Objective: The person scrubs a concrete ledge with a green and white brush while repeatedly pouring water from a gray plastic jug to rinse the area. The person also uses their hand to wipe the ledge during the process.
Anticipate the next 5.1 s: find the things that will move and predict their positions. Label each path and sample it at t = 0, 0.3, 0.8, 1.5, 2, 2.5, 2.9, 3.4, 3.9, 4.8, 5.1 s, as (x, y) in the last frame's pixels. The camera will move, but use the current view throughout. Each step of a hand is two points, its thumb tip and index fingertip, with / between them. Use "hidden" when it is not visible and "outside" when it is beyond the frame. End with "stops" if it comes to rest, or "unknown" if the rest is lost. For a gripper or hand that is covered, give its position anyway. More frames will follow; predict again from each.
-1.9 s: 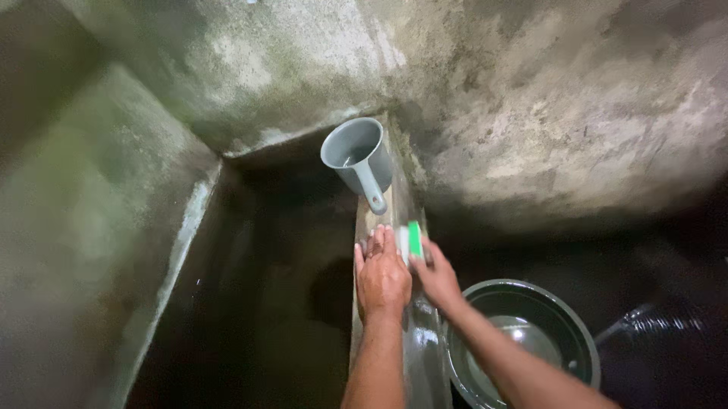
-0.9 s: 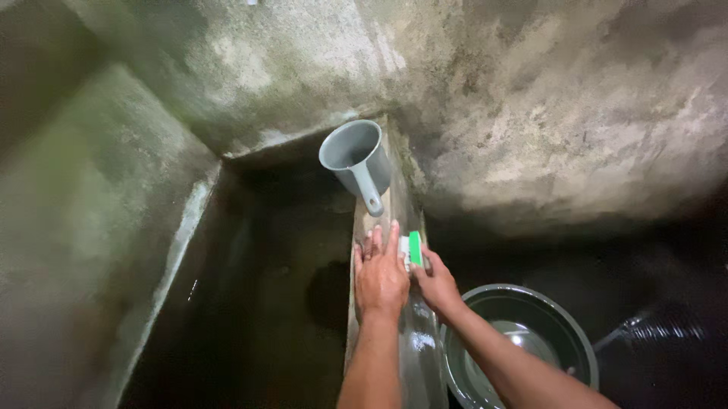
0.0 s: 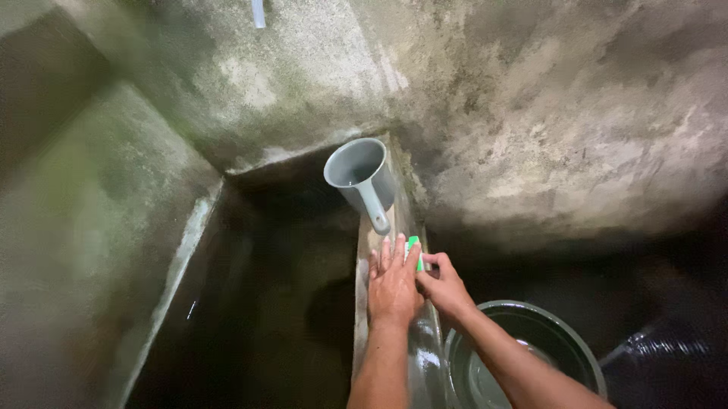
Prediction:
green and white scrub brush: (415, 252) (416, 256) (422, 270) (416, 250) (414, 250) (413, 221) (417, 238) (426, 260) (423, 259) (429, 304) (403, 231)
left hand: (413, 286)/(414, 243) (414, 289)/(411, 247) (417, 285)/(405, 240) (409, 278)/(411, 251) (457, 296)/(457, 267) (436, 247)/(392, 241) (434, 251)/(394, 241) (475, 285)/(490, 256) (410, 272)/(407, 238) (417, 275)/(410, 244) (415, 265)/(398, 236)
right hand: (416, 275)/(421, 261) (417, 269)/(421, 263) (421, 287)/(427, 275) (419, 273)/(425, 261) (419, 264)/(427, 255) (417, 233)/(420, 224) (419, 246)/(423, 238) (430, 273)/(438, 265) (424, 274)/(431, 259) (426, 311)/(435, 300) (407, 253)/(410, 235)

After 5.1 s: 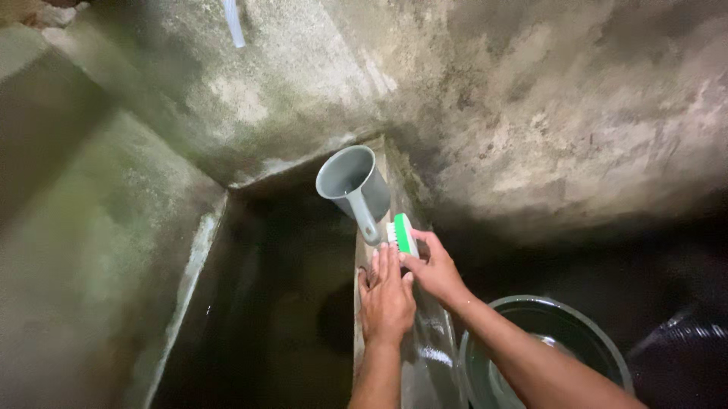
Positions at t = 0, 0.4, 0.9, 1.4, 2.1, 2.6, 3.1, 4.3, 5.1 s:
green and white scrub brush: (402, 236) (439, 325) (431, 277) (421, 252) (435, 324) (432, 355) (414, 237) (418, 229) (436, 247)
left hand: (410, 274)/(391, 245) (411, 276)/(397, 249) (409, 270)/(389, 242) (406, 271)/(387, 239) (409, 274)/(392, 236) (416, 258)/(395, 239) (419, 263)/(395, 240) (420, 260)/(398, 236) (420, 275)/(402, 238)
right hand: (406, 259)/(411, 239) (438, 335)/(450, 323) (431, 296)/(441, 278) (422, 265)/(429, 254) (438, 347)/(444, 328) (431, 386)/(440, 352) (413, 252)/(421, 236) (423, 251)/(429, 232) (436, 266)/(441, 245)

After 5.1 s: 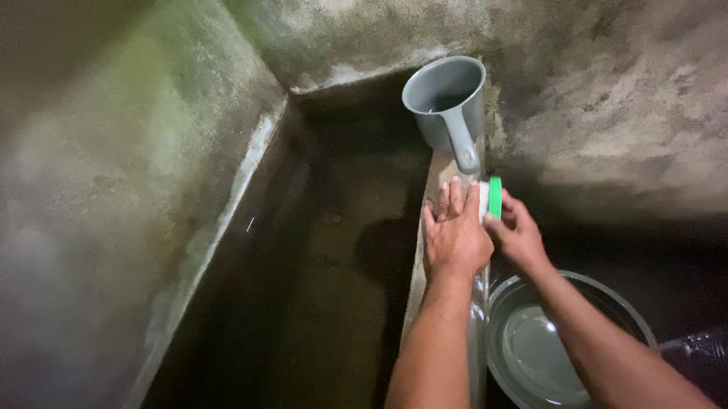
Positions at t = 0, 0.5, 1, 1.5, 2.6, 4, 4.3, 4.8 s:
green and white scrub brush: (493, 200) (490, 188) (506, 258) (497, 214) (492, 213) (489, 307) (489, 173) (487, 293)
left hand: (484, 229)/(472, 182) (476, 227)/(470, 183) (493, 230)/(483, 211) (485, 225)/(483, 191) (478, 215)/(470, 177) (489, 235)/(478, 169) (485, 231)/(477, 175) (485, 229)/(481, 174)
right hand: (489, 221)/(499, 199) (492, 200)/(495, 184) (498, 255)/(498, 251) (496, 221)/(501, 209) (492, 222)/(492, 207) (486, 308)/(495, 301) (493, 189)/(498, 171) (487, 295)/(495, 286)

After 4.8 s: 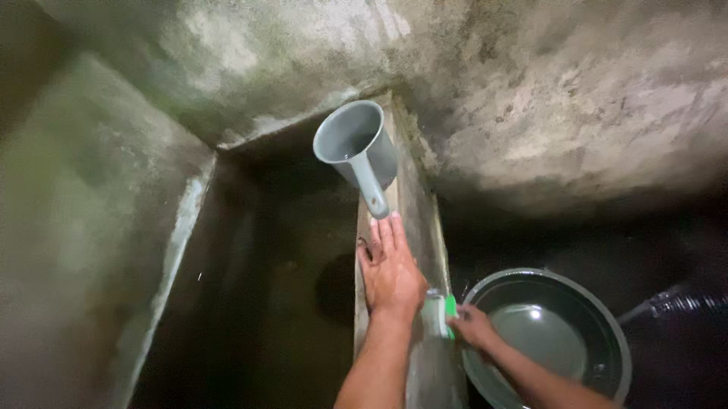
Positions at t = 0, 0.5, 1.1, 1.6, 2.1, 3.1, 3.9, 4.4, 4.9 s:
green and white scrub brush: (447, 317) (419, 211) (402, 152) (442, 272) (413, 188) (428, 228) (427, 201) (413, 141) (379, 112)
left hand: (407, 263)/(389, 215) (411, 263)/(409, 220) (412, 256)/(406, 212) (413, 253)/(407, 213) (408, 242)/(408, 210) (406, 240)/(410, 222) (413, 232)/(410, 233) (419, 236)/(415, 237) (405, 244)/(404, 247)
right hand: (447, 320)/(454, 308) (423, 229)/(425, 213) (407, 164)/(409, 151) (439, 271)/(442, 269) (417, 201)/(419, 185) (425, 233)/(431, 220) (425, 209)/(432, 192) (414, 158)/(420, 131) (396, 134)/(379, 102)

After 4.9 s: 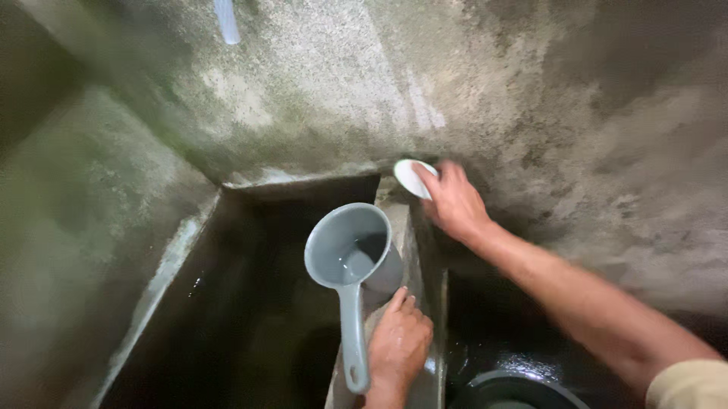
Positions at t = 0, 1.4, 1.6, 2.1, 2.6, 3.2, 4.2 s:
green and white scrub brush: (416, 178) (442, 287) (447, 330) (434, 316) (433, 354) outside (414, 392)
left hand: (421, 330)/(418, 331) (430, 324)/(426, 313) (433, 308)/(429, 313) (434, 331)/(431, 324) (430, 364)/(433, 348) (409, 365)/(414, 340) (405, 358)/(409, 354)
right hand: (429, 203)/(419, 169) (442, 298)/(441, 292) (444, 333)/(444, 328) (437, 344)/(440, 323) (427, 369)/(432, 346) outside outside/(417, 377)

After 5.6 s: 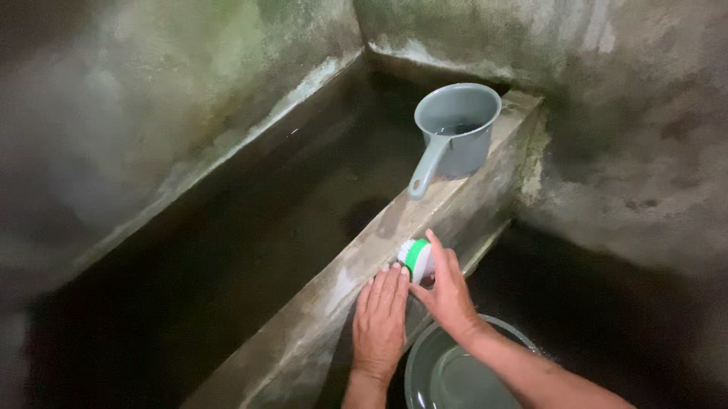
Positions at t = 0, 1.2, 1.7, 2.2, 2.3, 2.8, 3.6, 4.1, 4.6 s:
green and white scrub brush: (416, 259) (398, 282) (365, 329) (349, 341) (356, 329) (349, 327) (281, 397) (276, 402) outside
gray plastic jug with long handle: (456, 131) (456, 131) (473, 160) (418, 183) (406, 198) (376, 249) (272, 331) (260, 340) (218, 364)
left hand: (401, 303)/(403, 270) (421, 276)/(383, 283) (387, 317)/(353, 334) (359, 321)/(344, 351) (360, 313)/(347, 342) (337, 316)/(351, 335) (275, 386)/(274, 403) outside outside
right hand: (412, 287)/(432, 231) (434, 274)/(414, 231) (426, 197)/(420, 207) (451, 243)/(440, 239) (449, 260)/(439, 254) (442, 310)/(426, 287) (339, 349)/(338, 353) (329, 368)/(316, 356) (268, 352)/(274, 358)

